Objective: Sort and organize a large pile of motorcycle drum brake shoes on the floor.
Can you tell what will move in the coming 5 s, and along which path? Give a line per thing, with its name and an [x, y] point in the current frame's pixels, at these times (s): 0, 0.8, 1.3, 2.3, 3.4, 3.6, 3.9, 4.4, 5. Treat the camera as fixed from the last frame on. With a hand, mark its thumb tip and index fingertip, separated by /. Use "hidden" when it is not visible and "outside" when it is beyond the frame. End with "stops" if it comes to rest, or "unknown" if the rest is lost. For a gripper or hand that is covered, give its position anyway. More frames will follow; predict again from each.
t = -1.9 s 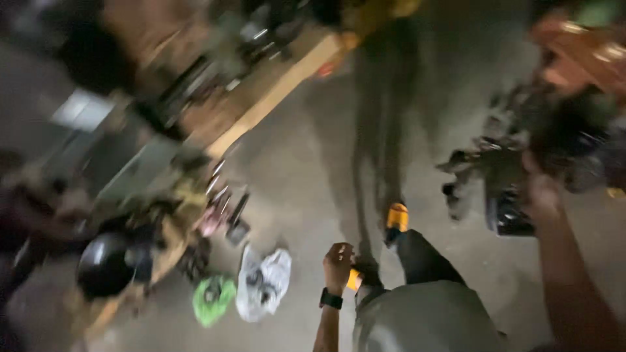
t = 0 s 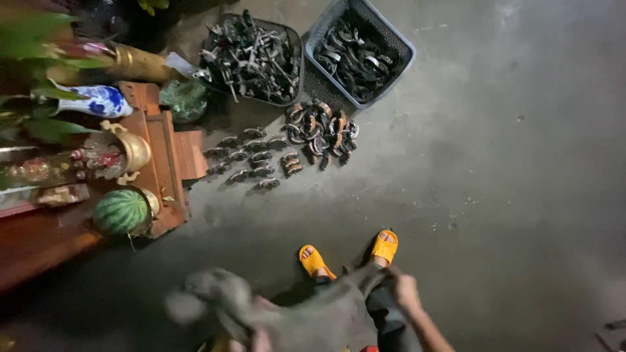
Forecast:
dark olive cloth: [298, 318] [331, 232] stops
left hand: [258, 333]/[253, 333] [268, 307]/[269, 304] [185, 216]/[188, 213] [304, 146]/[298, 132] [344, 126]/[336, 111] [354, 132]/[347, 112] [326, 133]/[317, 119] [320, 120]/[307, 107] [331, 151]/[330, 141]
right hand: [391, 280]/[389, 277] [379, 304]/[379, 294] unknown

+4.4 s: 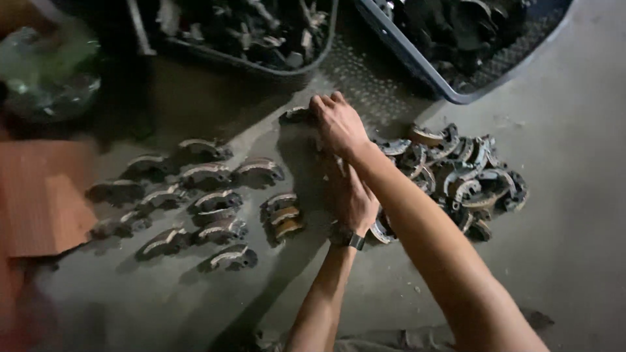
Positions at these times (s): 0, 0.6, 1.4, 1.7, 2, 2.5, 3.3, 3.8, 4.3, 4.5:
orange-lined brake shoe: hidden hidden [358, 219] [357, 256] [357, 273] [357, 265] [373, 275] stops
worn dark brake shoe: hidden hidden [435, 241] [472, 273] [417, 286] [397, 290] [420, 271] [378, 271] [370, 261] [370, 261]
tan-lined brake shoe: hidden hidden hidden hidden [372, 247] [372, 247] [372, 247] [372, 247] [389, 248] [383, 253]
left hand: [366, 172]/[343, 148] [393, 233]/[392, 216] [364, 233]/[364, 210] [362, 269]/[376, 253] [361, 286]/[369, 271] [356, 273]/[363, 262] [377, 293]/[382, 277] [373, 295]/[372, 279] [329, 255]/[321, 244] [343, 241]/[335, 228]
right hand: [324, 120]/[319, 104] [501, 216]/[509, 211] [436, 250]/[453, 231] [485, 282]/[481, 259] [425, 300]/[430, 277] [398, 302]/[411, 287] [424, 286]/[432, 271] [389, 282]/[384, 268] [394, 257]/[389, 239] [408, 270]/[409, 258]

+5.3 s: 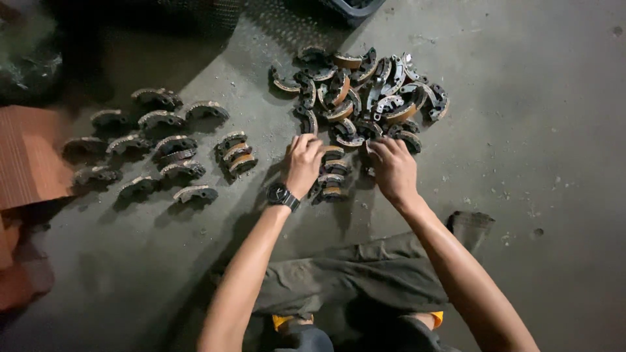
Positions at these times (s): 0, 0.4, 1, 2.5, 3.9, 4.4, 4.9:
orange-lined brake shoe: hidden hidden hidden [289, 190] hidden hidden [304, 190]
tan-lined brake shoe: [307, 120] [307, 120] [307, 120] [295, 147] [301, 163] stops
worn dark brake shoe: hidden hidden hidden hidden [463, 126] [484, 126] [484, 126]
orange-lined brake shoe: [401, 113] [401, 113] [401, 113] [401, 113] [401, 113] [390, 113] [379, 167]
left hand: [322, 151]/[322, 143] [310, 163]/[309, 154] [311, 202]/[316, 178] [279, 196]/[276, 190] [356, 157]/[347, 152] [358, 157]/[353, 145] [373, 170]/[378, 162]
right hand: [372, 157]/[371, 144] [354, 145]/[352, 122] [327, 190]/[323, 181] [301, 150]/[300, 141] [464, 128]/[468, 120] [397, 128]/[395, 112] [412, 152]/[398, 147]

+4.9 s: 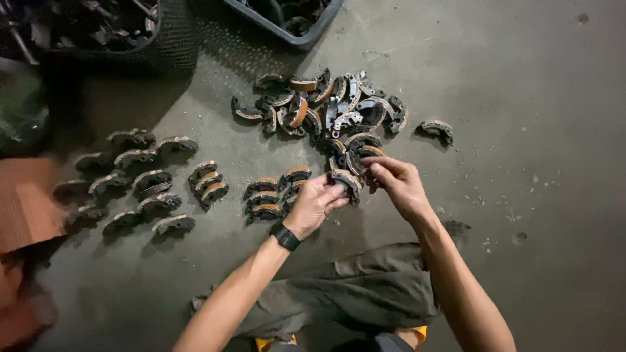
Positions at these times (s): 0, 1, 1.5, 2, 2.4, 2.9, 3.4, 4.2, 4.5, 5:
orange-lined brake shoe: [345, 183] [442, 116] stops
grey metal brake shoe: hidden [364, 151] [409, 174] [404, 202] [347, 211] stops
orange-lined silver brake shoe: [347, 189] [347, 189] [347, 189] [352, 194] [317, 187] [353, 199] stops
tan-lined brake shoe: [339, 170] [339, 170] [339, 170] [339, 170] [339, 170] [339, 170] [339, 170] [350, 198] [348, 179] [352, 185]
left hand: [340, 186]/[346, 178] [318, 186]/[324, 181] [317, 187]/[316, 181] [346, 197]/[343, 186] [321, 194]/[318, 182] [352, 224]/[350, 221] [343, 220]/[350, 220] [329, 192]/[341, 189] [323, 193]/[323, 181] [314, 191]/[319, 186]
right hand: [372, 166]/[361, 162] [382, 157]/[381, 147] [410, 186]/[420, 177] [406, 213]/[414, 198] [351, 217]/[355, 196] [372, 196]/[370, 187] [376, 177]/[386, 166] [366, 193]/[356, 189] [356, 179]/[356, 170] [386, 179]/[402, 166]

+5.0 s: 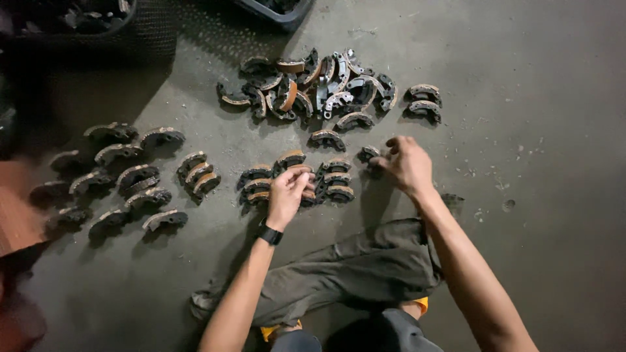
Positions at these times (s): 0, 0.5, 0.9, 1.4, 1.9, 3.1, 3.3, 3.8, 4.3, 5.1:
grey metal brake shoe: [372, 155] [388, 161] [379, 149] [336, 153] stops
tan-lined brake shoe: [327, 139] [334, 137] [296, 144] [225, 184] [244, 167] [261, 149] stops
worn dark brake shoe: [354, 120] [354, 120] [354, 120] [354, 120] [354, 120] [409, 95] [416, 98] [438, 106] stops
worn dark brake shoe: [387, 92] [387, 92] [387, 92] [387, 92] [387, 92] [387, 92] [389, 85] [504, 32] [452, 52] [452, 63]
orange-lined brake shoe: hidden hidden hidden hidden hidden [370, 85] [368, 80] [369, 88] [383, 99] [464, 107]
left hand: [304, 175]/[309, 170] [322, 138]/[329, 127] [305, 155]/[304, 142] [231, 184]/[258, 169] [229, 198]/[241, 185] [347, 127]/[342, 112] [371, 99]/[367, 77] [369, 88]/[375, 67] [377, 95]/[391, 86] [376, 116]/[370, 114]
right hand: [376, 158]/[391, 144] [389, 166]/[388, 146] [384, 152]/[390, 144] [270, 176]/[269, 156] [286, 157]/[284, 148] [411, 81]/[409, 67] [398, 99]/[390, 71] [526, 17]/[504, 21] [451, 54]/[454, 39] [461, 116]/[475, 95]

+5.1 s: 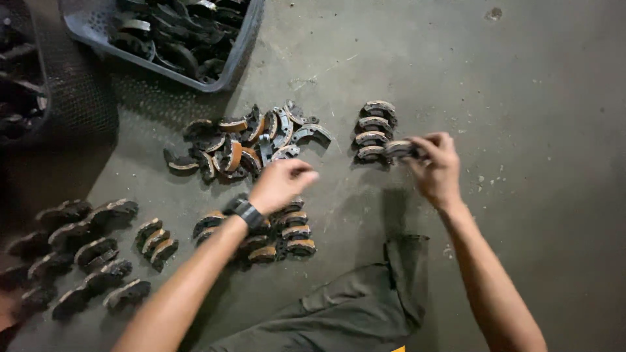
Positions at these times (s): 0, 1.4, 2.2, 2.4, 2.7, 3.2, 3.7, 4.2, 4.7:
orange-lined brake shoe: [403, 150] [416, 160] stops
worn grey brake shoe: [286, 153] [430, 124] [417, 138] [425, 130] [334, 90] [334, 96] stops
orange-lined silver brake shoe: hidden hidden [281, 148] [273, 149] [273, 153] [324, 129] [352, 138] [347, 138] [411, 77]
grey metal brake shoe: [313, 133] [313, 133] [313, 133] [313, 133] [313, 133] [305, 135] [319, 133] [328, 141] hidden
left hand: [314, 173]/[311, 169] [310, 162]/[308, 151] [275, 158]/[284, 147] [263, 146]/[263, 141] [252, 143]/[257, 146] [298, 139]/[298, 134] [309, 141]/[317, 130] [323, 149]/[332, 130] [291, 141]/[279, 134]
right hand: [402, 159]/[409, 139] [424, 136]/[432, 115] [432, 141]/[430, 126] [433, 131]/[429, 121] [350, 90]/[346, 78] [319, 142]/[315, 124] [345, 148]/[347, 133] [342, 147]/[338, 129] [419, 78]/[414, 63]

